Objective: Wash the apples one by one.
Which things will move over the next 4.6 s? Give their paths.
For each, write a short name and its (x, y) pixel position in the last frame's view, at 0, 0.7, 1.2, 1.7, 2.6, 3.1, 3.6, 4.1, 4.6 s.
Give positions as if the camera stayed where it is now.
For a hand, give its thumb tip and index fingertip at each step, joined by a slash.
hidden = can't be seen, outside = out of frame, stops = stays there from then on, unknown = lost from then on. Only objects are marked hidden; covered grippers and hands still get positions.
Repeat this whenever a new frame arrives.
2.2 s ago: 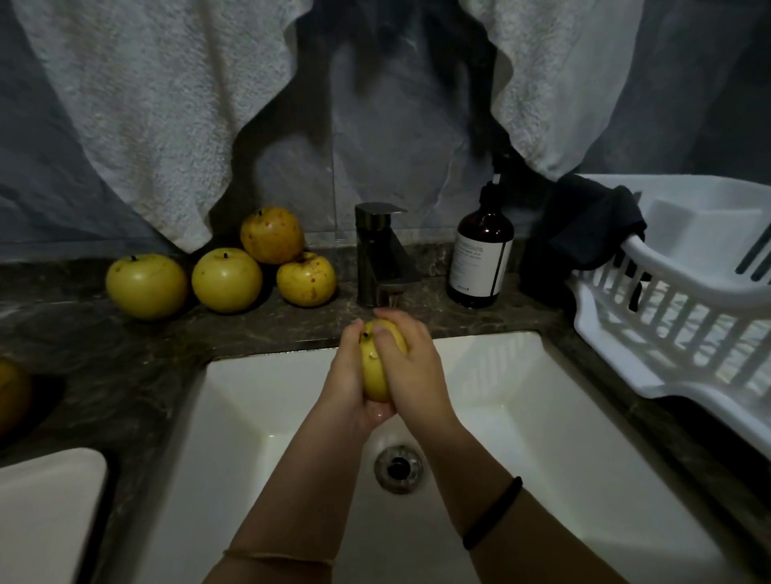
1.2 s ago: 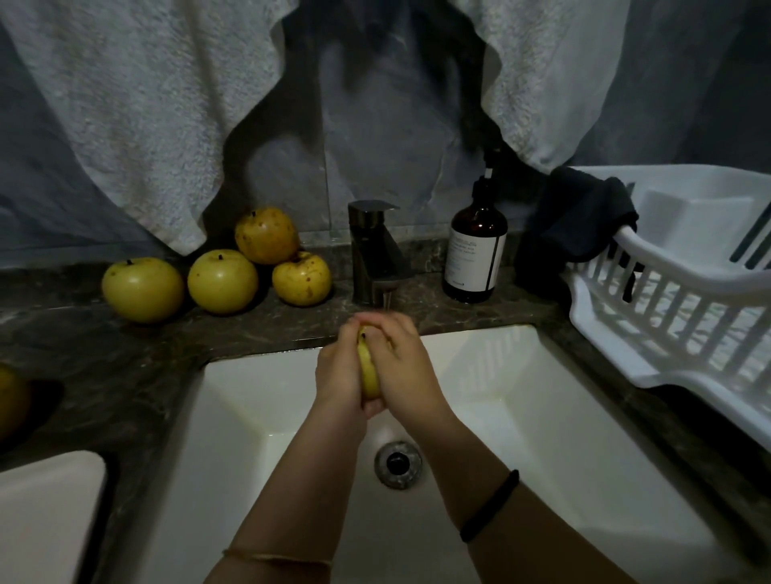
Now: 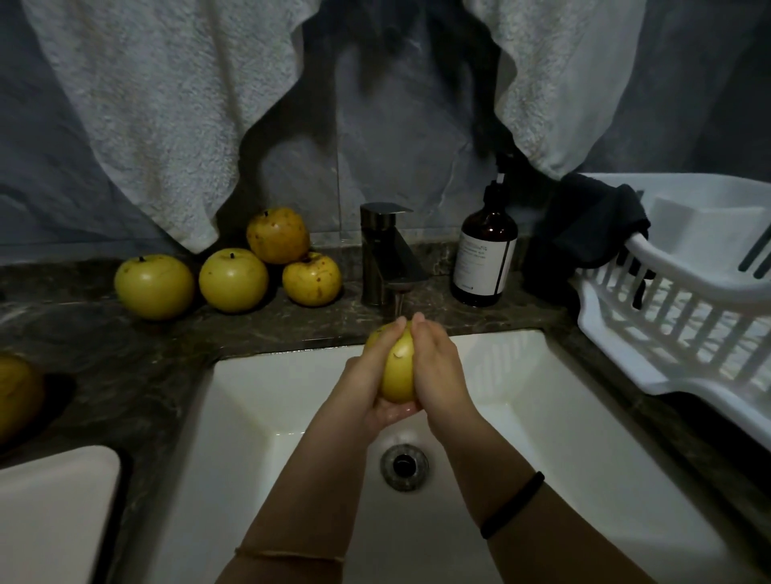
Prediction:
yellow apple with dark scratches: (395, 362) (400, 355) (398, 352) (394, 354) (391, 360) (401, 351) (407, 340) stops
left hand: (408, 320)/(405, 346) (390, 313)/(375, 323) (373, 315)/(371, 327) (368, 316)/(371, 331) (378, 325)/(411, 354) (367, 332)/(398, 360) (378, 300)/(382, 308) (392, 304)/(397, 325) (374, 300)/(386, 322)
right hand: (418, 310)/(406, 312) (429, 316)/(420, 320) (432, 314)/(404, 317) (429, 314)/(403, 311) (407, 316)/(397, 305) (424, 306)/(420, 318) (441, 299)/(425, 306) (432, 301)/(428, 308) (411, 334)/(416, 313)

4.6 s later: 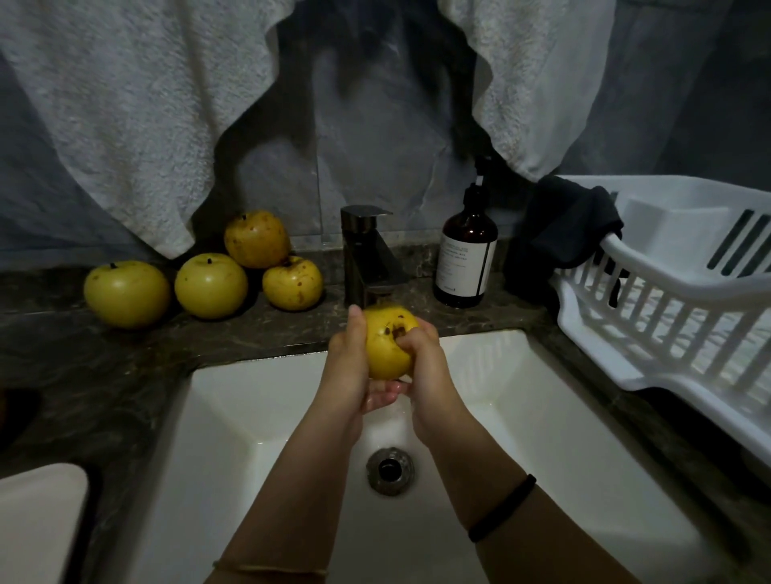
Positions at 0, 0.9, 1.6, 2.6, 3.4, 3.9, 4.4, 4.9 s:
yellow apple with dark scratches: (387, 342) (384, 343) (380, 341) (390, 352) (389, 358) (398, 367) (377, 356) (366, 349)
left hand: (356, 304)/(369, 326) (355, 305)/(360, 321) (371, 306)/(365, 336) (381, 322)/(379, 319) (389, 315)/(379, 325) (382, 319)/(399, 357) (354, 322)/(403, 363) (344, 318)/(379, 344)
right hand: (393, 337)/(399, 316) (397, 333)/(397, 317) (397, 313)/(400, 307) (408, 302)/(405, 311) (404, 316)/(396, 323) (404, 317)/(384, 341) (401, 305)/(386, 332) (355, 321)/(374, 301)

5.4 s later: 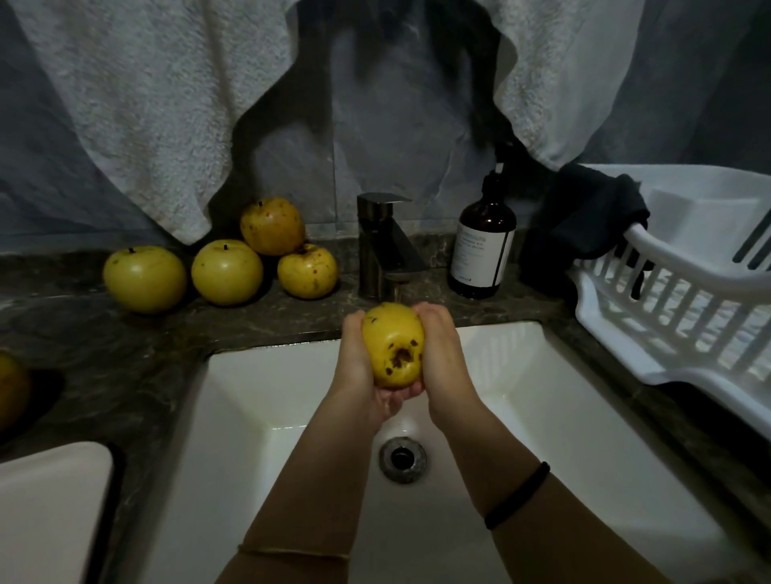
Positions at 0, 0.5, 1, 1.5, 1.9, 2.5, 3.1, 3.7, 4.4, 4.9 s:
yellow apple with dark scratches: (393, 344) (396, 333) (416, 333) (416, 330) (397, 333) (374, 338) (381, 338) (392, 339) stops
left hand: (369, 308)/(408, 343) (347, 292)/(395, 334) (316, 311)/(358, 338) (369, 329)/(380, 325) (388, 318)/(385, 334) (374, 298)/(356, 303) (387, 305)/(357, 294) (381, 300)/(409, 339) (394, 303)/(387, 315) (398, 306)/(385, 317)
right hand: (418, 299)/(405, 303) (388, 306)/(403, 296) (451, 293)/(411, 320) (458, 296)/(414, 326) (424, 292)/(398, 318) (378, 327)/(393, 314) (394, 341)/(397, 317) (399, 299)/(399, 305) (401, 301)/(411, 288) (407, 308)/(396, 291)

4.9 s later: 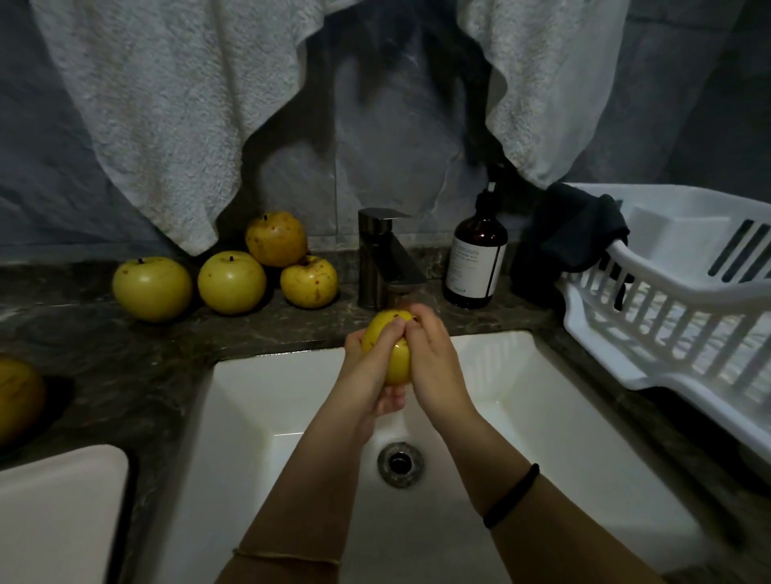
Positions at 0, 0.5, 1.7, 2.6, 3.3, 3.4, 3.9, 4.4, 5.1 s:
left hand: (398, 316)/(384, 326) (370, 319)/(419, 371) (408, 313)/(391, 335) (369, 303)/(393, 330) (363, 305)/(385, 331) (361, 304)/(390, 335) (347, 310)/(389, 365) (351, 311)/(402, 364) (362, 312)/(424, 358)
right hand: (406, 317)/(395, 301) (415, 296)/(397, 318) (437, 310)/(416, 321) (386, 324)/(384, 312) (406, 307)/(383, 319) (395, 308)/(382, 314) (385, 317)/(391, 317) (432, 293)/(389, 326) (421, 307)/(380, 346)

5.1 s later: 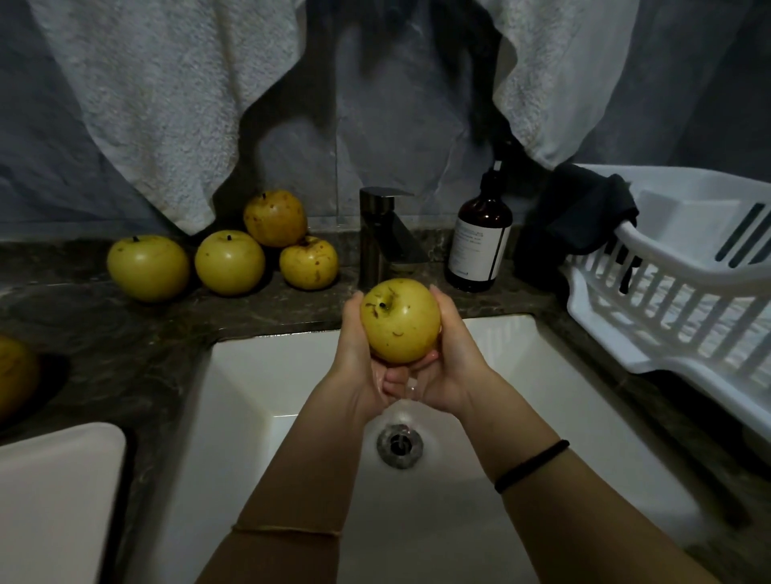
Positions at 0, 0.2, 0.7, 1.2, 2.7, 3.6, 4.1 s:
yellow apple with dark scratches: (400, 321) (399, 320) (397, 322) (389, 318) (390, 324) (386, 356) (364, 350)
left hand: (364, 292)/(426, 340) (360, 292)/(422, 338) (362, 289)/(409, 332) (366, 278)/(384, 308) (355, 285)/(384, 338) (351, 333)/(336, 327) (299, 360)/(326, 367)
right hand: (424, 288)/(381, 328) (426, 290)/(390, 328) (425, 291)/(409, 309) (423, 282)/(401, 289) (388, 299)/(394, 296) (361, 353)/(388, 312) (370, 306)/(351, 312)

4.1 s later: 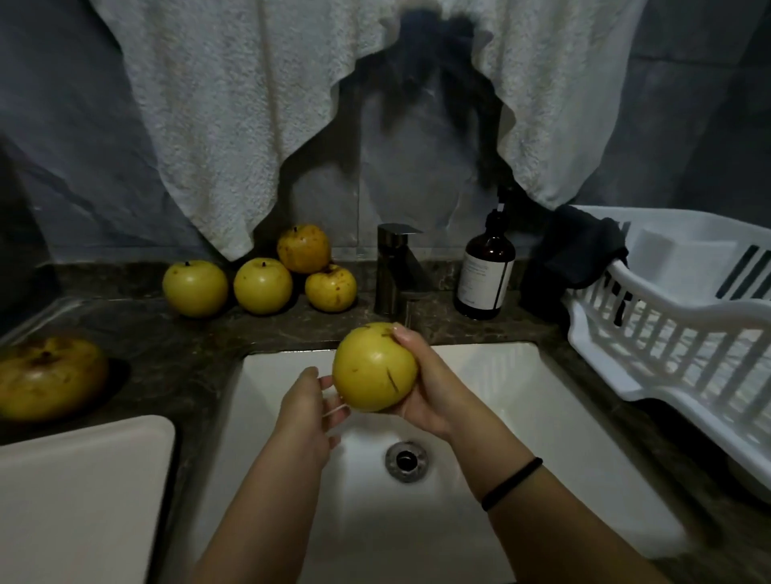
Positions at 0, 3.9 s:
yellow apple with dark scratches: (375, 367) (143, 368)
orange-yellow spotted apple: (304, 249) (359, 358)
left hand: (317, 373)/(341, 381) (298, 390)/(319, 396)
right hand: (381, 328)/(365, 332) (333, 369)/(373, 334)

